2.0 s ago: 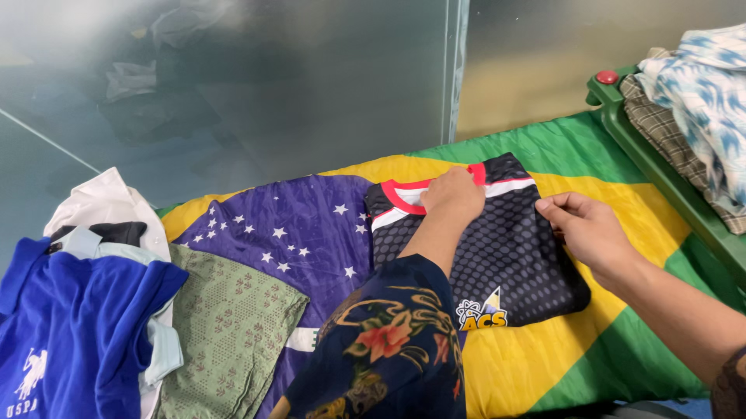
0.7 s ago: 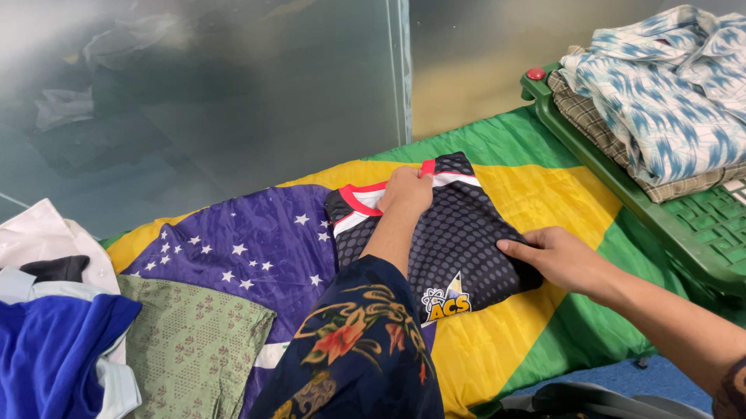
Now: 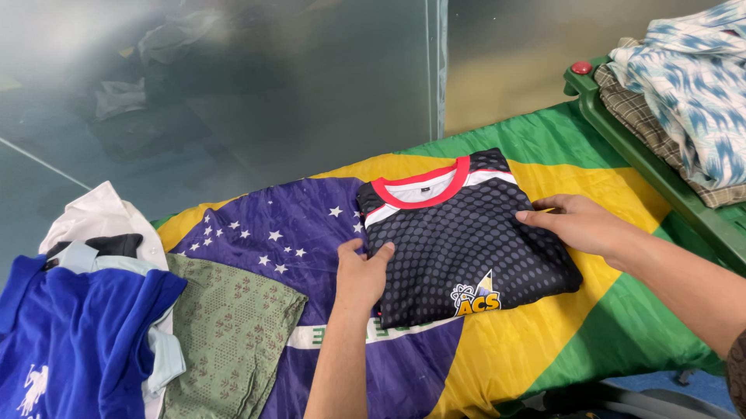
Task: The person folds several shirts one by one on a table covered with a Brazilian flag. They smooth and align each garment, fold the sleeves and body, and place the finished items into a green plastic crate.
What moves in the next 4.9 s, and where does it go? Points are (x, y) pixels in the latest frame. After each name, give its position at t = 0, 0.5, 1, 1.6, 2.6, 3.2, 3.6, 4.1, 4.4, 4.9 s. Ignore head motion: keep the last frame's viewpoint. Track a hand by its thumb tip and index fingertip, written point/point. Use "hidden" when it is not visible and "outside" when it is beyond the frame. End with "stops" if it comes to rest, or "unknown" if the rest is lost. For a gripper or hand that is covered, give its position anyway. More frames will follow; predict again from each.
left hand: (389, 247)/(354, 243) (406, 270)/(394, 272) (399, 297)/(375, 299) (393, 277)/(383, 283) (388, 256)/(384, 248) (356, 264)/(359, 258) (384, 250)/(386, 267) (377, 239)/(370, 260) (392, 273)/(371, 286) (404, 258)/(376, 271)
right hand: (521, 216)/(536, 211) (510, 244)/(531, 240) (519, 249)/(535, 225) (521, 251)/(536, 225) (518, 251)/(524, 229) (520, 252)/(524, 229) (519, 254)/(525, 232) (528, 243)/(539, 224) (528, 253)/(537, 227) (504, 223)/(517, 225)

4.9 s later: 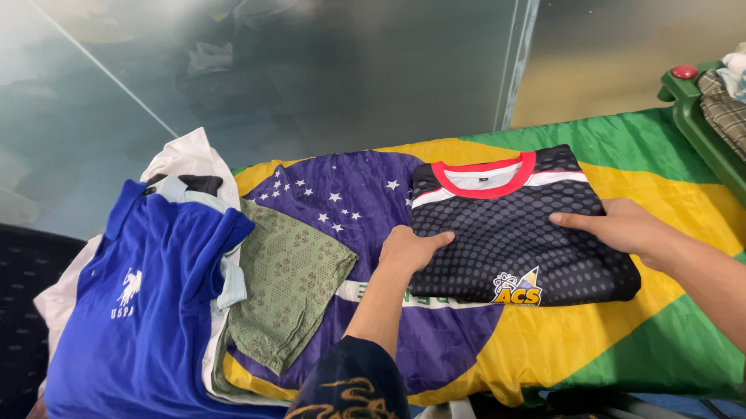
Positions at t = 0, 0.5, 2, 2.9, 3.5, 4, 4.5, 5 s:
black dotted jersey with red collar: (515, 230) (506, 225) outside outside outside outside hidden hidden
royal blue polo shirt: (146, 303) (146, 303) (146, 303) (146, 303) (146, 303) (146, 303) (146, 303) (130, 314)
left hand: (449, 237)/(419, 246) (443, 197)/(451, 211) outside outside (738, 186)/(699, 177) (574, 197)/(556, 187) (334, 223)/(318, 201) (244, 209)/(237, 219)
right hand: (557, 220)/(569, 227) (538, 215)/(546, 220) outside outside outside (657, 167)/(643, 146) (443, 222)/(435, 203) (363, 245)/(363, 229)

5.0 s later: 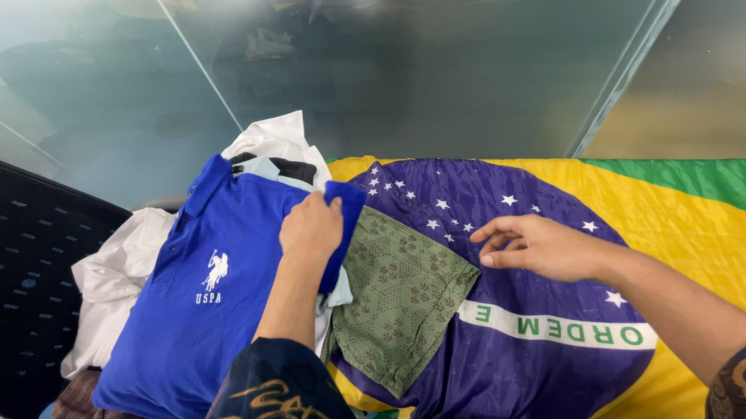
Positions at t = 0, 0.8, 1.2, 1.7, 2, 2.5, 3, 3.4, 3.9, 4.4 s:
royal blue polo shirt: (216, 297) (266, 274) (408, 291) (413, 258) (456, 259) (513, 252) (477, 314) (539, 254) (580, 152) (569, 199)
left hand: (337, 199)/(322, 208) (452, 77)/(456, 98) (519, 143)/(521, 136) (528, 139)/(527, 138) (458, 77)/(460, 87) (458, 88)/(457, 97) (440, 268)/(427, 220) (475, 181)/(458, 142) (445, 168)/(476, 138) (392, 233)/(424, 212)
right hand: (482, 259)/(471, 240) (439, 212)/(413, 220) (538, 155)/(506, 169) (448, 271)/(437, 257) (561, 177)/(527, 178) (622, 185)/(611, 163) (538, 323)/(560, 266) (635, 214)/(637, 180) outside (742, 268)/outside

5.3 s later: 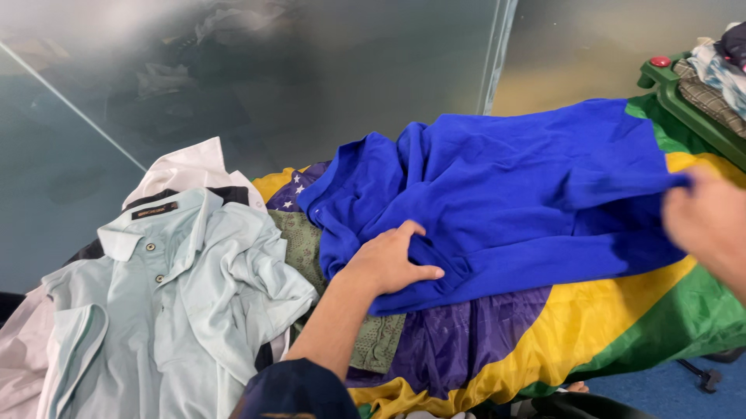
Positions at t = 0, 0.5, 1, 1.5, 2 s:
royal blue polo shirt: (495, 204) (511, 219) (510, 216) (471, 210) (456, 219)
left hand: (442, 277)/(418, 226) (446, 248)/(408, 257) (354, 215)/(322, 196) (257, 224)/(265, 210) (325, 202)/(319, 195)
right hand: (650, 201)/(653, 188) (692, 218)/(723, 182) (542, 234)/(552, 195) (532, 232)/(582, 185) (533, 226)/(574, 189)

